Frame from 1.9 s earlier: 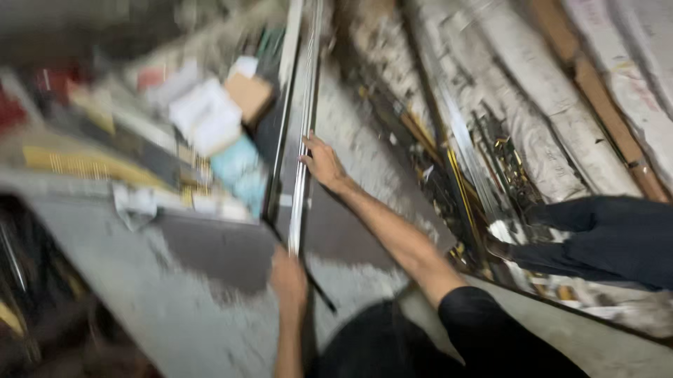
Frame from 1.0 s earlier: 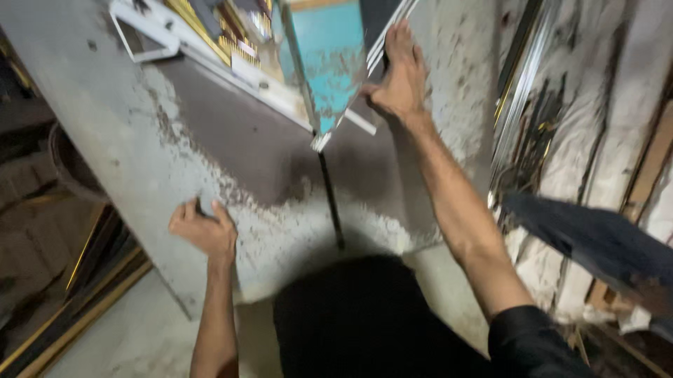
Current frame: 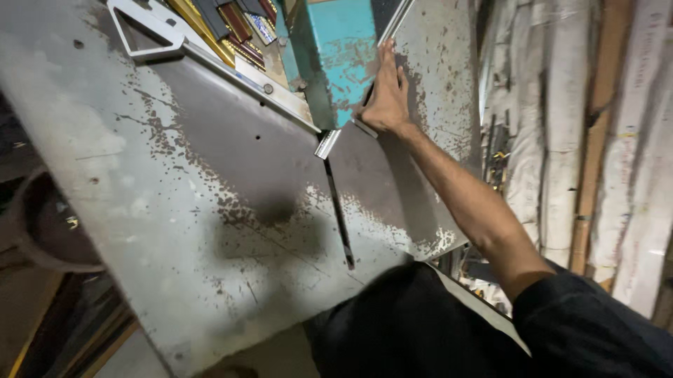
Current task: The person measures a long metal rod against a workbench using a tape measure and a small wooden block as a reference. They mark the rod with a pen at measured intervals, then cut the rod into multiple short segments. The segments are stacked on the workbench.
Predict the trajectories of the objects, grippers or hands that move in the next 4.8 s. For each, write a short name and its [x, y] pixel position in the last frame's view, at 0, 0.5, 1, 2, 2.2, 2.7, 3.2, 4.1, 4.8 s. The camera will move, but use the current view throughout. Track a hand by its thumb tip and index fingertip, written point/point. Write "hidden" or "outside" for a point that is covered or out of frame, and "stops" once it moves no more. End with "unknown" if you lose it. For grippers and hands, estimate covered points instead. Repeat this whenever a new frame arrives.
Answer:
long silver metal rod: [379, 58] outside outside [378, 74] [381, 71] [381, 66] [380, 65] [372, 76] [371, 92]
left hand: [166, 244]/[157, 247] [158, 239]/[155, 241] [148, 253]/[149, 252] [227, 171]/[202, 170] stops
right hand: [360, 109]/[388, 43] [405, 86]/[404, 63] [387, 81]/[412, 27] [360, 106]/[399, 42] [360, 107]/[399, 44] [358, 107]/[399, 41] [357, 105]/[396, 40] [356, 108]/[394, 42] [359, 108]/[396, 49]

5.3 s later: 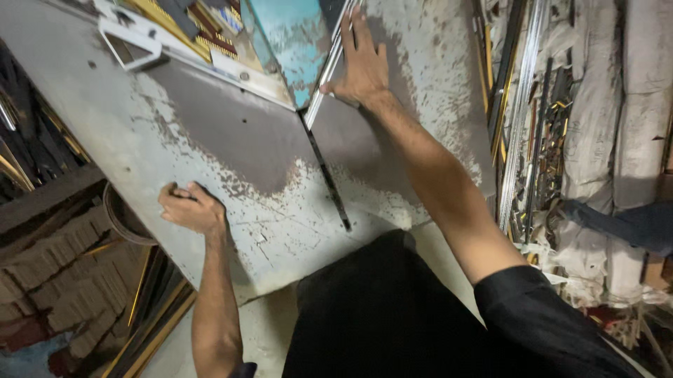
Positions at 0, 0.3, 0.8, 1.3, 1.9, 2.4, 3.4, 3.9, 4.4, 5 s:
long silver metal rod: [332, 61] [390, 60] [411, 156] [530, 317] [379, 184] [365, 185] [371, 190] [384, 209] [427, 265] [452, 291]
small wooden block: hidden hidden hidden outside outside outside outside outside [280, 275] [273, 354]
left hand: [193, 181]/[174, 186] [201, 214]/[182, 212] [266, 288]/[260, 294] [142, 329]/[145, 349] [232, 212]/[224, 224] [227, 207]/[220, 223] [226, 205]/[220, 219] [254, 238]/[247, 246] [334, 305]/[328, 294] [229, 325]/[211, 345]
right hand: [322, 93]/[347, 16] [381, 93]/[376, 69] [426, 141]/[413, 138] outside [440, 81]/[444, 24] outside outside outside [300, 263]/[298, 245] [580, 265]/[564, 249]

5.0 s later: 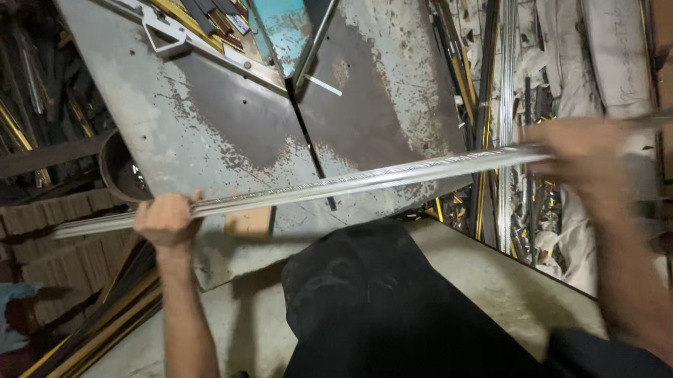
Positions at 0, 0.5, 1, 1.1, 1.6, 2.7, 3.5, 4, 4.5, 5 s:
long silver metal rod: [410, 173] [458, 161] [432, 142] [431, 145] [413, 148] [403, 174] [401, 169] [393, 166] stops
small wooden block: [249, 220] [249, 220] [252, 206] [251, 202] [251, 191] [232, 198] [241, 195] [244, 197] [246, 193] [261, 193]
left hand: [212, 194]/[194, 216] [287, 189]/[282, 194] [259, 206]/[231, 205] [255, 197]/[230, 199] [238, 204]/[223, 201] [223, 191]/[204, 200] [230, 198]/[209, 200] [229, 193]/[211, 201] [226, 195]/[211, 202] [238, 195]/[218, 191]
right hand: [523, 164]/[508, 151] [392, 187]/[391, 175] [368, 177]/[377, 169] [361, 171]/[361, 164] [352, 169]/[331, 164] [338, 186]/[322, 174] [318, 191]/[306, 181] [283, 194]/[272, 184] [270, 194]/[264, 183] [285, 187]/[264, 178]

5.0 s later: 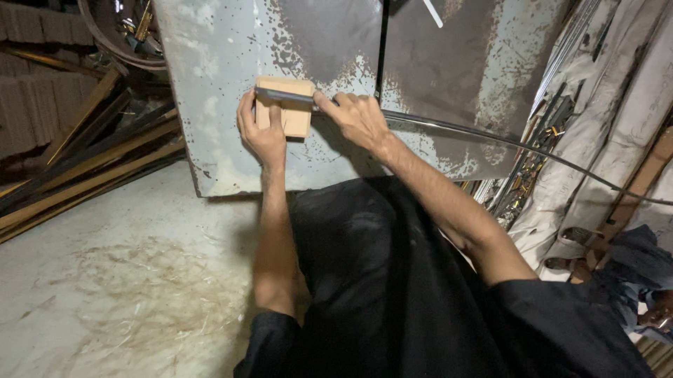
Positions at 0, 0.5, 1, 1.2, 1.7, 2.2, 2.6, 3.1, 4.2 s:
long silver metal rod: [484, 133] [482, 143] [486, 137] [490, 136] [588, 111] [594, 104] [559, 90] [553, 69] [539, 76]
small wooden block: [284, 106] [284, 103] [281, 100] [280, 102] [276, 79] stops
dark pen: hidden hidden hidden hidden hidden hidden hidden outside [494, 46]
left hand: [275, 104]/[251, 90] [259, 107]/[246, 95] [287, 102]/[254, 94] [290, 100]/[251, 95] [372, 35]/[344, 33] outside outside outside outside
right hand: [335, 112]/[317, 93] [315, 116]/[326, 103] [316, 117]/[327, 103] [316, 115]/[327, 103] [413, 70]/[442, 59] [436, 23]/[456, 18] [417, 9]/[434, 4] outside [467, 43]/[481, 22]

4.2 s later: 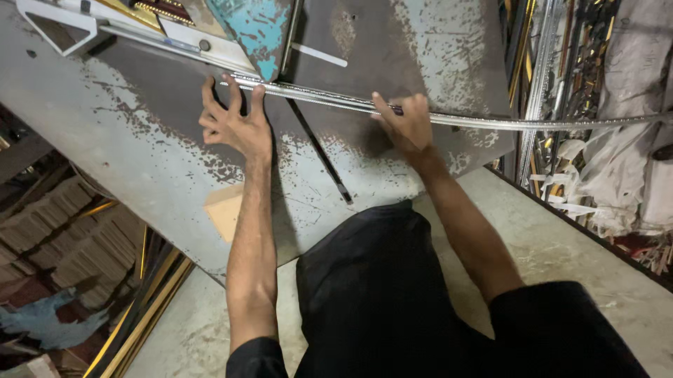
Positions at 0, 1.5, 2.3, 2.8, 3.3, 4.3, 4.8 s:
long silver metal rod: [463, 121] [463, 130] [468, 127] [467, 126] [556, 141] [544, 162] [556, 138]
right hand: [367, 116]/[367, 95] [375, 109]/[374, 100] [370, 112]/[369, 101] [377, 107]/[369, 99] [461, 168]/[460, 170] [419, 201]/[422, 201] [422, 205]/[427, 204]

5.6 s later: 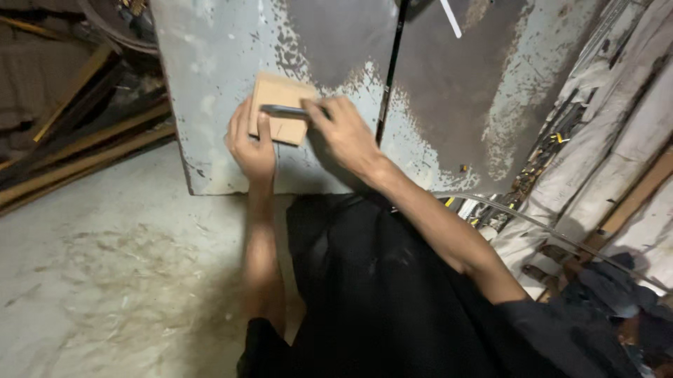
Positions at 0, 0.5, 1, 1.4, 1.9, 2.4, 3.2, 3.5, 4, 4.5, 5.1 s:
short silver rod segment: [292, 111] [277, 115] [291, 111] [389, 22] outside outside outside [401, 56] [349, 127] [266, 116] [263, 118]
dark pen: hidden [303, 114] [373, 84] [421, 64] [502, 79] [497, 85] [488, 88] [494, 102] [406, 108] [292, 115] [287, 119]
left hand: [256, 112]/[241, 99] [262, 111]/[242, 103] [271, 112]/[243, 103] [378, 34]/[363, 36] outside outside outside [398, 52]/[399, 28] [296, 128]/[281, 115] [249, 123]/[235, 110] [259, 120]/[239, 112]
right hand: [322, 128]/[309, 105] [298, 128]/[283, 104] [326, 126]/[326, 115] [408, 56]/[416, 60] [495, 74]/[499, 76] [493, 73]/[499, 75] [486, 77]/[493, 76] [491, 89]/[497, 89] [355, 136]/[357, 119] [277, 125]/[270, 111] [275, 126]/[266, 111]

